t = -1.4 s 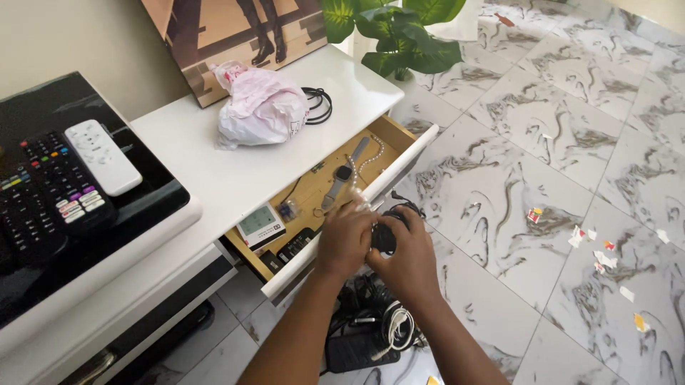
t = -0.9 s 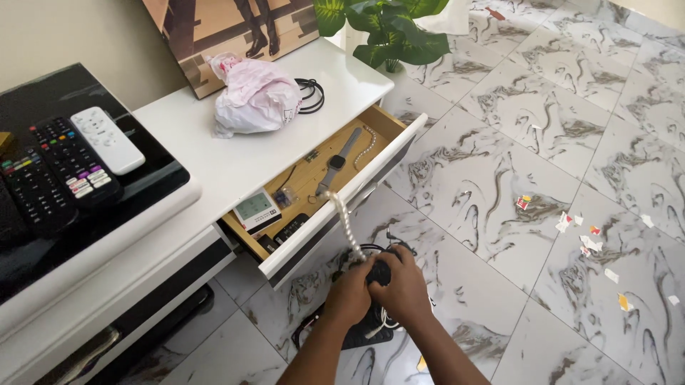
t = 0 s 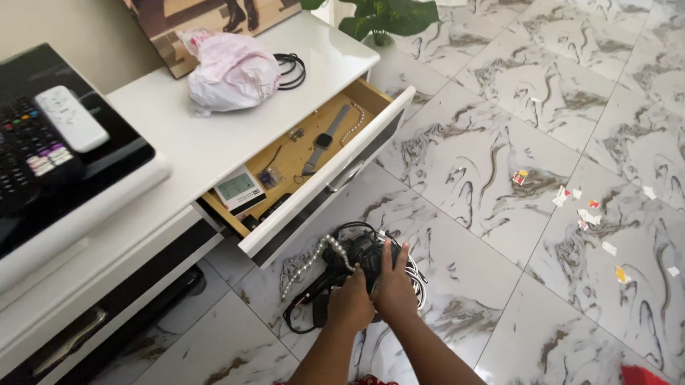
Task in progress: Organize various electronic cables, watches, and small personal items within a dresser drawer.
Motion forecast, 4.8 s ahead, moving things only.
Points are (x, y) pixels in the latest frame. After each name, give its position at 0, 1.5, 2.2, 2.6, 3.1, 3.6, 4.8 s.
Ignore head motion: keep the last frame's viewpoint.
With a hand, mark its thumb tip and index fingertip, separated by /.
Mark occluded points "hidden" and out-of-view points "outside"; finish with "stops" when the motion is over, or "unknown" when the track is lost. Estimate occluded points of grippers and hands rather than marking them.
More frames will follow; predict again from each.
bundle of black chargers and cables: (370, 259) (360, 256) (338, 264) stops
large pearl necklace: (315, 255) (304, 266) stops
white pocket wifi device: (274, 206) (274, 206) (274, 206) (274, 206) (274, 206) hidden (280, 186)
left hand: (372, 303)/(355, 265) (368, 306)/(340, 262) (297, 178)/(277, 157) (278, 178)/(263, 155) (286, 170)/(278, 155) (262, 189)/(268, 187) (272, 189)/(265, 194)
right hand: (372, 283)/(389, 239) (366, 290)/(373, 235) (315, 173)/(338, 146) (296, 170)/(326, 137) (302, 170)/(328, 132) (290, 175)/(296, 156) (275, 184)/(278, 179)

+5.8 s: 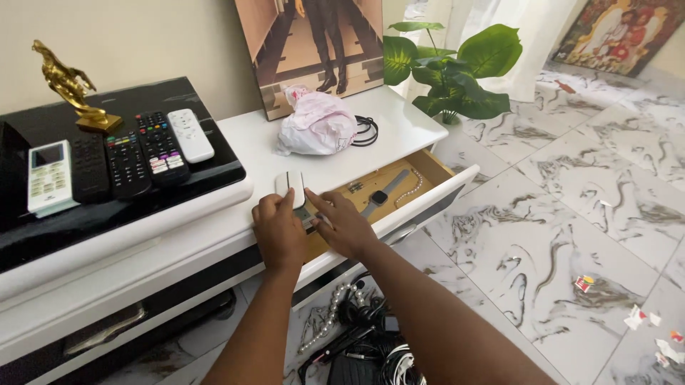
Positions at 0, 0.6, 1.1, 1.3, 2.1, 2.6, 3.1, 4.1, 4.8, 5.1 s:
white pocket wifi device: (290, 189) (270, 172) stops
white digital thermometer box: (305, 217) (300, 222) (303, 222) (312, 222) (338, 178) (299, 171) (290, 162) (271, 159) stops
left hand: (294, 215)/(293, 191) (291, 233)/(292, 219) (302, 223)/(302, 220) (305, 225)/(307, 217) (326, 205)/(326, 185) (305, 196)/(299, 178) (297, 200)/(292, 185) (283, 199)/(294, 203) (306, 216)/(310, 225) (307, 212)/(309, 218)
right hand: (314, 223)/(308, 189) (325, 210)/(328, 204) (317, 220)/(320, 210) (314, 212)/(329, 211) (356, 185)/(369, 179) (324, 191)/(334, 165) (306, 191)/(322, 155) (302, 235)/(302, 226) (323, 224)/(331, 216) (335, 199)/(331, 213)

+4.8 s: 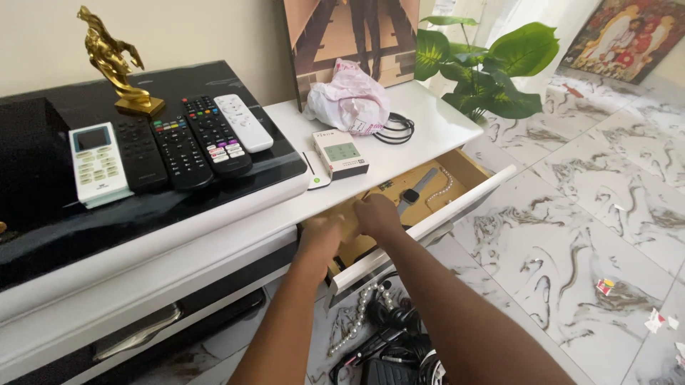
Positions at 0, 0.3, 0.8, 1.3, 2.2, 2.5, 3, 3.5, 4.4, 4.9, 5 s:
yellow and pink sticky note pad: (345, 217) (360, 213) (344, 149) stops
slim black remote: hidden hidden hidden hidden hidden hidden (367, 226) (377, 218) (311, 160) (318, 178) (315, 178)
left hand: (340, 218)/(340, 227) (348, 214)/(347, 221) (345, 196)/(332, 174) (346, 205)/(350, 203) (348, 220)/(346, 212) (351, 222)/(346, 215) (350, 222)/(348, 217) (348, 220)/(347, 214) (335, 195)/(313, 176) (336, 197)/(314, 171) (335, 198)/(313, 170)
right hand: (353, 226)/(360, 218) (376, 200)/(369, 216) (358, 151)/(358, 150) (351, 221)/(350, 223) (373, 236)/(386, 231) (376, 234)/(382, 229) (386, 234)/(380, 226) (393, 206)/(395, 200) (326, 185)/(333, 181) (351, 181)/(345, 178) (358, 185)/(354, 187)

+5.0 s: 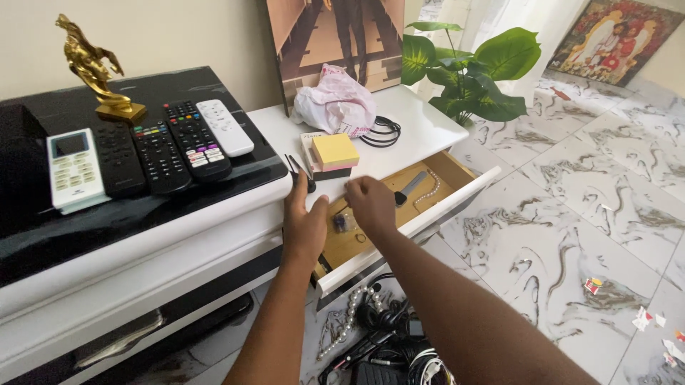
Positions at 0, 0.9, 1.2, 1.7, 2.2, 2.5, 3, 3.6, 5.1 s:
small pack of blue batteries: (342, 221) hidden hidden hidden (361, 197) (346, 150) (341, 143) stops
small metal trinket: (376, 187) (376, 187) (376, 187) (376, 187) (376, 187) (376, 187) (376, 187) (376, 187) (373, 204)
left hand: (325, 197)/(303, 170) (328, 216)/(313, 170) (323, 215)/(309, 170) (320, 218)/(309, 174) (324, 215)/(314, 176) (333, 214)/(320, 177) (347, 203)/(339, 166) (374, 218)/(367, 187) (367, 201)/(356, 189)
right hand: (348, 184)/(344, 186) (335, 241)/(338, 238) (355, 242)/(357, 241) (349, 245)/(352, 241) (346, 225)/(353, 205) (340, 185)/(344, 164) (367, 181)/(373, 171) (382, 219)/(387, 206) (375, 208)/(382, 200)

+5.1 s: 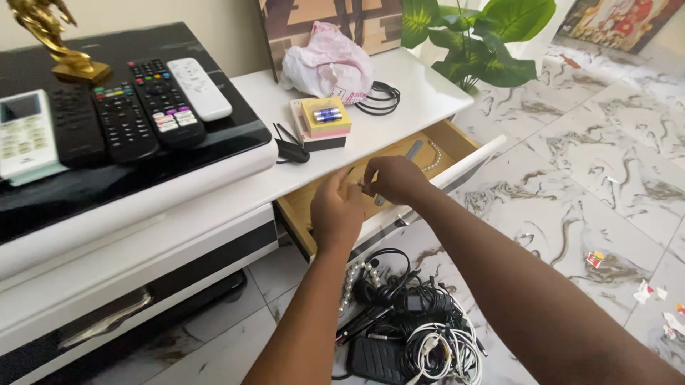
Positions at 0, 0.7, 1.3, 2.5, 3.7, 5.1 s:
small metal trinket: (362, 186) (296, 143) (290, 149) stops
smartwatch with grey strap: (410, 156) (410, 156) (394, 174) (389, 168) (347, 132) (361, 130)
left hand: (353, 183)/(342, 170) (303, 176)/(285, 150) (322, 195)/(321, 185) (318, 206)/(315, 197) (342, 179)/(335, 162) (322, 227)/(329, 201)
right hand: (364, 191)/(372, 182) (303, 142)/(311, 135) (405, 169)/(408, 165) (403, 188)/(402, 182) (358, 141)/(352, 134) (356, 247)/(352, 242)

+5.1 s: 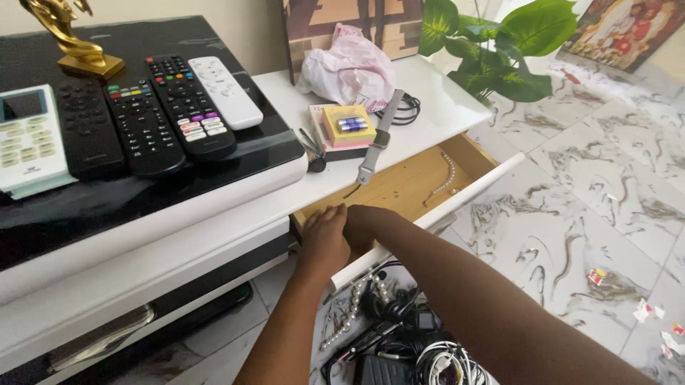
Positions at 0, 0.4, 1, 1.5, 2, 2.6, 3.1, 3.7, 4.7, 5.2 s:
small black box: hidden hidden hidden (358, 221) (311, 134) (315, 136) (314, 128) stops
thin pearl strand: (447, 179) (447, 179) (447, 179) (447, 179) (447, 179) (447, 179) (447, 179) (457, 154) (419, 185) (418, 189)
left hand: (335, 234)/(342, 207) (334, 234)/(340, 200) (338, 230)/(342, 197) (339, 211)/(339, 187) (344, 183)/(348, 183) (331, 191)/(319, 166) (364, 218)/(358, 207) (362, 210)/(353, 209) (367, 215)/(356, 214) (367, 211)/(357, 210)
right hand: (364, 254)/(360, 248) (345, 258)/(335, 245) (334, 255)/(326, 250) (351, 204)/(357, 208) (319, 140)/(314, 114) (353, 132)/(358, 128) (428, 181)/(428, 181) (423, 202)/(423, 196) (396, 183)/(397, 182) (406, 159)/(407, 149)

